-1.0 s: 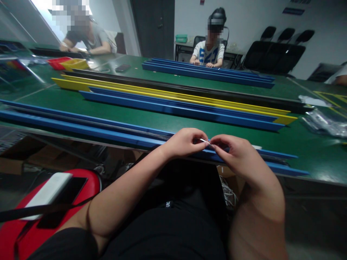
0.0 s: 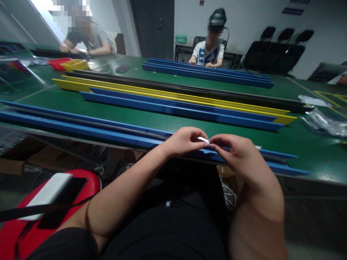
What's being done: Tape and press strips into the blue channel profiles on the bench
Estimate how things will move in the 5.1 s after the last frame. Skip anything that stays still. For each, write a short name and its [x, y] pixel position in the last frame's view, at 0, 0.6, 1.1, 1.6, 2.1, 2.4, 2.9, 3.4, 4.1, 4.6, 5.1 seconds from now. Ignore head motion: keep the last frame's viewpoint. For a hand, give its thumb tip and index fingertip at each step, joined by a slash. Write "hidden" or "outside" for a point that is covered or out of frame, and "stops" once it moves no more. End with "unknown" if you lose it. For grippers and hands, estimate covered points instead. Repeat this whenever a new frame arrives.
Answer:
white adhesive tape strip: [204, 140] [205, 140] [208, 141] [207, 140] [209, 140] [208, 138] [209, 140] [210, 142] [208, 143] [210, 142] [211, 137]
right hand: [213, 146]/[208, 143] [213, 146]/[208, 143] [212, 145]/[208, 142] [213, 147]/[208, 143] [212, 142]/[213, 139] [213, 141]/[212, 140] [213, 142]/[210, 140] [214, 143]/[209, 143] [213, 145]/[208, 146] [216, 143]/[210, 143] [219, 135]/[222, 136]

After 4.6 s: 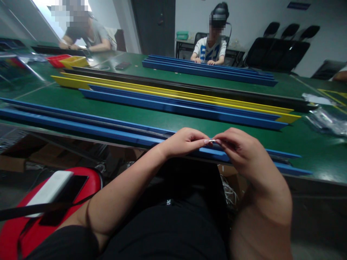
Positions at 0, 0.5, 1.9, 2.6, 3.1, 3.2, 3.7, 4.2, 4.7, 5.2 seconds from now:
white adhesive tape strip: [213, 141] [214, 136] stops
left hand: [210, 143]/[213, 146] [210, 139]/[212, 143] [208, 144]/[204, 147] [207, 143]/[204, 147] [207, 143]/[203, 147] [207, 144]/[203, 147] [207, 144]/[203, 147] [206, 144]/[202, 147] [207, 145]/[205, 145] [208, 145]/[205, 146]
right hand: [218, 142]/[213, 142] [222, 134]/[225, 135] [207, 140]/[206, 151] [207, 140]/[208, 151] [206, 140]/[207, 152] [206, 140]/[207, 152] [206, 141]/[207, 152] [206, 140]/[208, 152] [209, 141]/[210, 150] [210, 140]/[209, 140]

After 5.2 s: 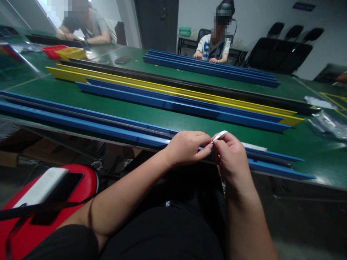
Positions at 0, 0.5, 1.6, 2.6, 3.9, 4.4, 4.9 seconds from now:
white adhesive tape strip: [219, 134] [223, 134] [226, 137] [226, 136] [214, 130] [211, 130] [203, 149]
left hand: [213, 147]/[209, 147] [213, 144]/[209, 147] [212, 143]/[210, 143] [211, 143]/[211, 142] [207, 135]/[206, 134] [203, 130]/[202, 130] [199, 128]/[198, 128]
right hand: [215, 141]/[213, 141] [216, 141]/[214, 141] [214, 141]/[212, 145] [214, 142]/[213, 144] [219, 139]/[221, 137] [221, 141]/[221, 147] [230, 158]/[229, 162]

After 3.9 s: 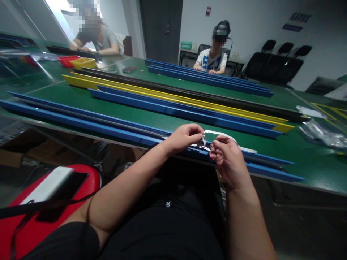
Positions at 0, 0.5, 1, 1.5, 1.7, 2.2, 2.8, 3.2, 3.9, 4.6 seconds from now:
white adhesive tape strip: [210, 133] [208, 133] [201, 149] [208, 143] [212, 140] [204, 138] [191, 113] [217, 149] [210, 150] [210, 148]
left hand: [205, 137]/[204, 137] [201, 132]/[200, 133] [198, 131]/[197, 131] [195, 127]/[194, 127] [193, 125]/[192, 125] [177, 114]/[176, 114] [188, 114]/[184, 115] [213, 149]/[216, 146] [198, 147]/[197, 147] [186, 141]/[183, 143]
right hand: [215, 141]/[216, 139] [216, 142]/[216, 148] [224, 156]/[222, 159] [248, 138]/[239, 140] [251, 137]/[238, 139] [246, 137]/[238, 141] [231, 150]/[232, 168] [222, 152]/[218, 145] [223, 151]/[221, 156] [240, 154]/[235, 154]

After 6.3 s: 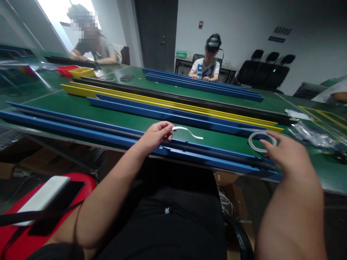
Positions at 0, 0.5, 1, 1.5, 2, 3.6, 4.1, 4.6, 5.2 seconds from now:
white adhesive tape strip: [185, 129] [187, 141] [182, 142] hidden hidden hidden hidden hidden hidden
white tape roll: [262, 142] [264, 146] [264, 146] [264, 146] [264, 146] [264, 146] [261, 145] [260, 145] [229, 130]
left hand: [174, 126]/[174, 132] [186, 141]/[184, 145] [168, 140]/[171, 138] [158, 141]/[158, 138] [159, 141]/[158, 140] [211, 153]/[207, 149] [225, 156]/[218, 151] [232, 158]/[225, 153] [223, 132]/[222, 123]
right hand: [260, 140]/[264, 135] [186, 144]/[183, 136] [202, 145]/[196, 146] [207, 153]/[199, 153] [207, 153]/[204, 155] [237, 161]/[237, 165] unknown

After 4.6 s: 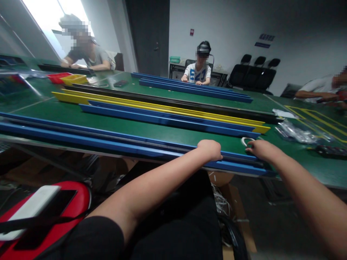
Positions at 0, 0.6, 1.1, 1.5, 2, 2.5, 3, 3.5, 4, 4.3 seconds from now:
white tape roll: [249, 143] [216, 130] [217, 126] [232, 134] [256, 140] [261, 145] [227, 134] [218, 131] [211, 132] [211, 132]
left hand: [222, 157]/[216, 152] [211, 132]/[211, 124] [202, 139]/[204, 132] [201, 135]/[201, 137] [199, 132]/[196, 136] [192, 126]/[190, 130] [197, 140]/[204, 130] [202, 139]/[203, 138] [201, 133]/[196, 138] [201, 133]/[197, 138]
right hand: [246, 149]/[248, 148] [224, 133]/[221, 129] [225, 126]/[224, 124] [230, 131]/[232, 131] [260, 133]/[261, 135] [267, 137]/[263, 138] [229, 128]/[230, 130] [216, 129]/[218, 129] [219, 128]/[212, 131] [210, 129]/[210, 131]

